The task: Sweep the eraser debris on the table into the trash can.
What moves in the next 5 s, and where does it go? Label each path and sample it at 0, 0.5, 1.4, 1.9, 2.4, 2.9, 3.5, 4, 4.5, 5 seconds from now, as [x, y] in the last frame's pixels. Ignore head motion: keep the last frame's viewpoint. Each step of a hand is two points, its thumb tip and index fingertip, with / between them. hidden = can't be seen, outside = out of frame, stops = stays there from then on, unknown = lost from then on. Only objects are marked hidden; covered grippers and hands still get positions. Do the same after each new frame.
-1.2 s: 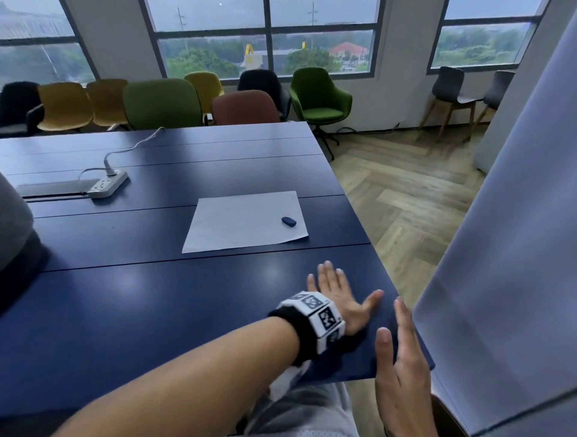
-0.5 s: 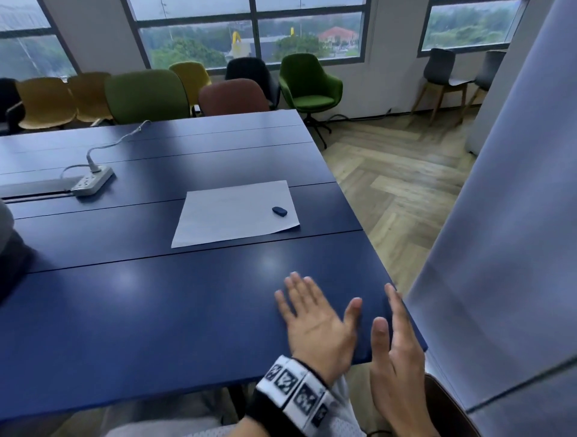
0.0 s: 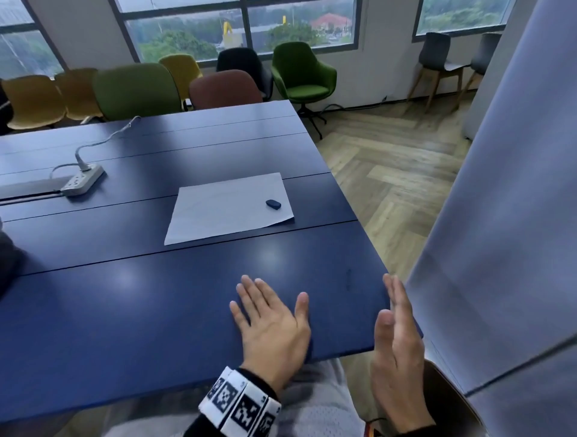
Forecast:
brown plastic trash can: [445, 405] [445, 405] [445, 405] [445, 405] [445, 405] [445, 405] [426, 403] [416, 397] [417, 284] [424, 237]
left hand: [306, 285]/[259, 281] [384, 245]/[343, 245] [328, 266]/[290, 246] [371, 277]/[342, 263] [345, 258]/[336, 246] [340, 259]/[335, 247] unknown
right hand: [392, 316]/[393, 272] [407, 315]/[399, 274] [403, 318]/[390, 275] [404, 322]/[393, 277] [470, 240]/[458, 247] [458, 380]/[473, 383] [451, 394]/[459, 386] [444, 404]/[445, 404] [440, 315]/[454, 310] [465, 254]/[484, 252]

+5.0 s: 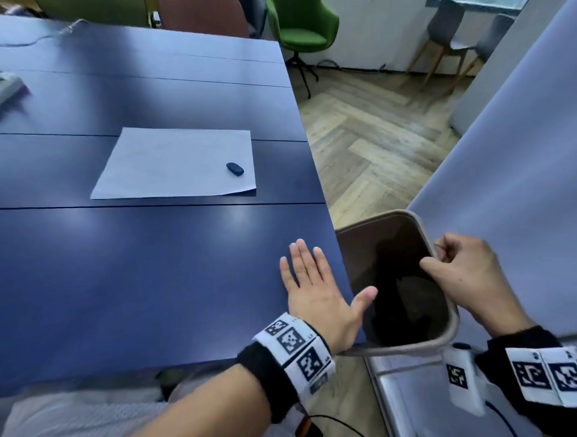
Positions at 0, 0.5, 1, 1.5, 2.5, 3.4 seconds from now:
brown plastic trash can: [392, 283] [416, 314] [397, 330] [406, 347] [381, 319] [351, 370]
left hand: [368, 280]/[311, 248] [300, 273]/[240, 246] [352, 234]/[321, 209] [399, 332]/[364, 281] [322, 320]/[299, 268] [319, 335]/[290, 275]
right hand: [426, 262]/[446, 266] [437, 275]/[456, 283] [440, 282]/[460, 290] [431, 292]/[448, 300] [405, 324]/[419, 328] [353, 399]/[357, 403]

